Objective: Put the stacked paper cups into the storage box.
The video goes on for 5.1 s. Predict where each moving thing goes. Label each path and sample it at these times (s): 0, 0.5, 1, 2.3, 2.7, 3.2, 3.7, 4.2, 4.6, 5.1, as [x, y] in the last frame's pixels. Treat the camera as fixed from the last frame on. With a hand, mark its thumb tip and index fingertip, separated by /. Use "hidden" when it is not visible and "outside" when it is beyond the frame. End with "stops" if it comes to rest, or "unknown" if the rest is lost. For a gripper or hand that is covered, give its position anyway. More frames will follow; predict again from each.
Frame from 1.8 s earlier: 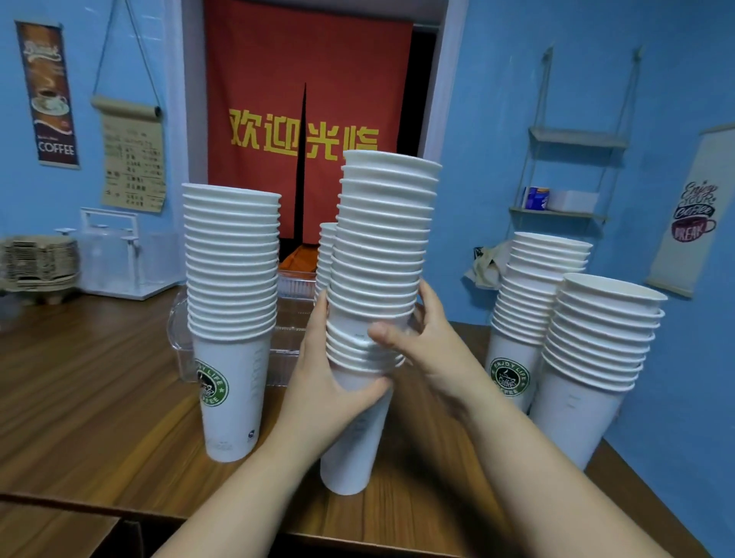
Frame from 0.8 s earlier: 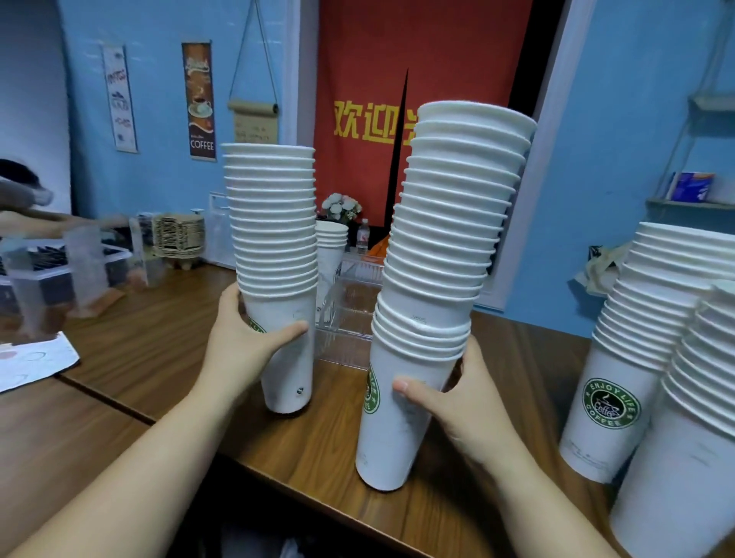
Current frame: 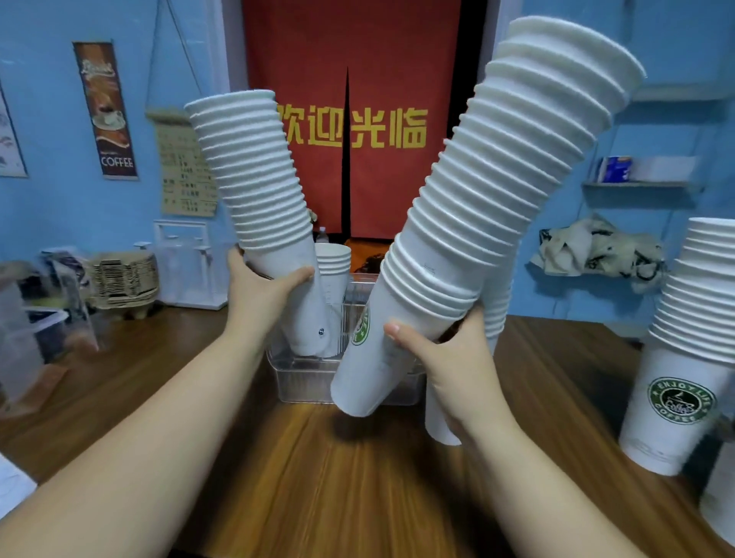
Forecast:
tall white paper cup stack with a gap: [465, 230] [426, 242] [411, 236] [561, 192] [479, 161] [445, 202] [419, 248] [415, 252] [421, 256] [468, 266]
white paper cup stack: [270, 224] [311, 287] [311, 287] [315, 266] stops
white paper cup stack: [491, 313] [491, 313] [491, 313] [426, 325] [396, 319] [394, 322] [395, 326] [394, 325] [395, 332] [408, 361]
clear plastic storage box: [333, 366] [333, 366] [333, 366] [333, 366] [333, 366] [333, 366] [333, 366] [333, 366] [412, 360] [436, 378]
left hand: [311, 266]/[257, 242] [335, 319]/[287, 286] [321, 316]/[277, 290] [440, 349]/[411, 279] [407, 339]/[362, 278] [415, 334]/[354, 286] [409, 339]/[353, 291] [407, 339]/[352, 291] [410, 347]/[352, 292] [417, 388]/[362, 303]
right hand: [386, 329]/[434, 278] [374, 338]/[422, 280] [369, 335]/[411, 274] [496, 255]/[533, 231] [427, 209]/[459, 198] [402, 240]/[432, 225] [385, 287]/[401, 257] [391, 293]/[402, 269] [426, 312]/[427, 328] [486, 331]/[481, 343]

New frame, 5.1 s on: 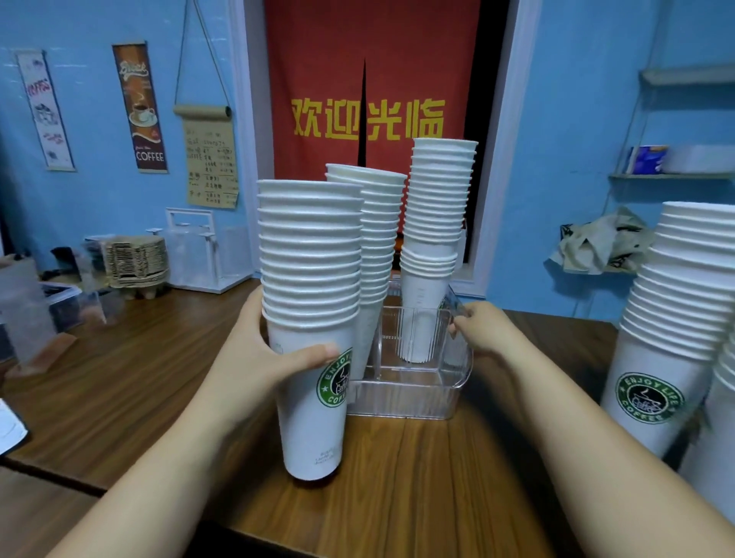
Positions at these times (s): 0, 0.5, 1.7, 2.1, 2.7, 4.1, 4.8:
tall white paper cup stack with a gap: [432, 251] [450, 244] stops
white paper cup stack: [372, 276] [372, 276] [414, 300] [422, 299] [425, 302] [359, 291] [359, 291]
white paper cup stack: [311, 329] [295, 314] [303, 147] [358, 167] [380, 259] [362, 169] [362, 169]
left hand: [337, 360]/[307, 281] [318, 338]/[291, 275] [299, 117]/[292, 136] [377, 174]/[340, 162] [392, 265]/[377, 231] [323, 346]/[307, 322] [641, 445]/[634, 410]
right hand: [458, 320]/[451, 332] [406, 310]/[439, 273] [398, 349]/[436, 292] [411, 354]/[444, 296] [404, 351]/[449, 296] [475, 376]/[478, 356] outside

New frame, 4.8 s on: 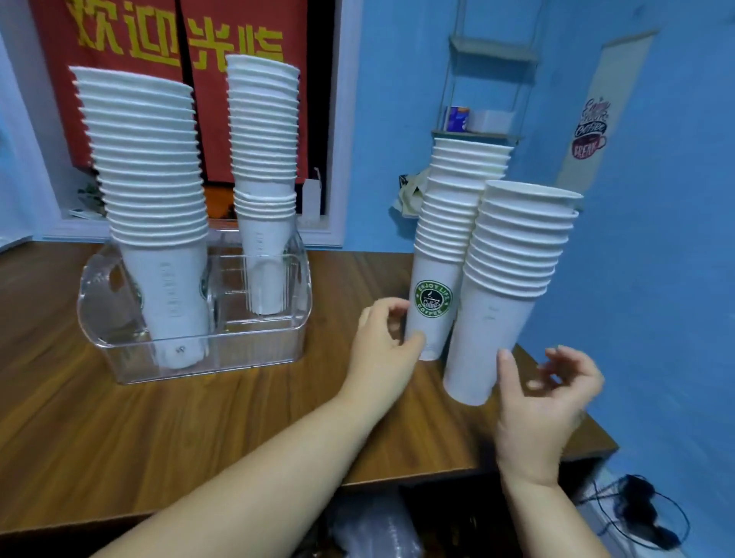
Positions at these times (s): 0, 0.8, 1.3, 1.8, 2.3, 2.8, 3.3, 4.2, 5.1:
white paper cup stack with green logo: [446, 247] [421, 274] [344, 316] [347, 305] [333, 312] [329, 237] [299, 200] [284, 242] [311, 245]
short white paper cup stack: [503, 293] [526, 269] [559, 130] [478, 134] [423, 132] outside [400, 33] [286, 78] [321, 85]
clear plastic storage box: [209, 311] [209, 311] [209, 311] [209, 311] [209, 311] [209, 311] [216, 308] [231, 306] [265, 300]
left hand: [421, 331]/[415, 305] [442, 303]/[404, 233] [360, 354]/[354, 269] [357, 341]/[351, 261] [361, 333]/[343, 249] [343, 268]/[294, 177] [117, 279]/[84, 257] [111, 275]/[132, 259] [244, 277]/[156, 227]
right hand: [506, 352]/[556, 342] [519, 280]/[516, 246] [618, 95]/[537, 102] [473, 140]/[434, 150] [458, 117]/[404, 133] [341, 216]/[338, 175] [291, 187]/[334, 166] [248, 236]/[295, 190] [294, 300]/[346, 250]

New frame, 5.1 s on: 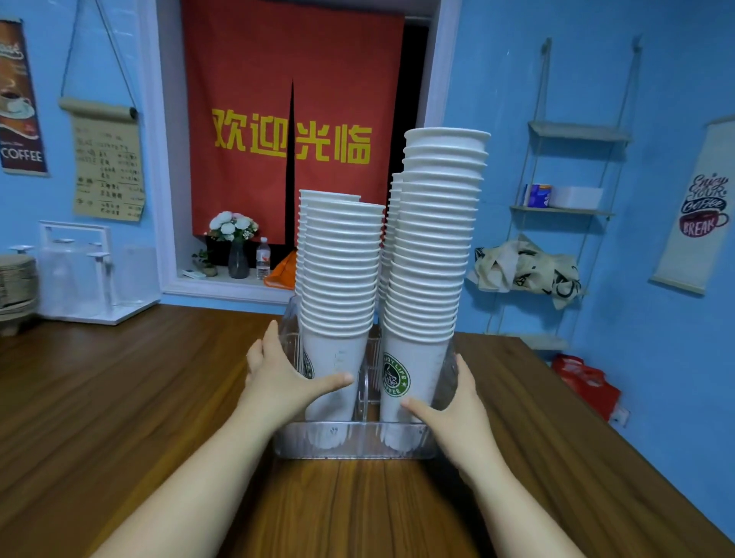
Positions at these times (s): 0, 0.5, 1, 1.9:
white paper cup stack: [338, 322] [352, 314] [357, 312] [358, 315]
white paper cup stack: [325, 196] [342, 198] [356, 199] [356, 199]
white paper cup stack with green logo: [416, 339] [428, 330] stops
short white paper cup stack: [439, 190] [450, 188] [454, 187] [453, 195]
clear plastic storage box: [367, 397] [376, 390] stops
left hand: [353, 374]/[274, 314] [349, 396]/[306, 322] [343, 406]/[306, 320] [349, 409]/[306, 327]
right hand: [398, 401]/[450, 345] [403, 415]/[461, 356] [408, 412]/[465, 352] [423, 411]/[463, 349]

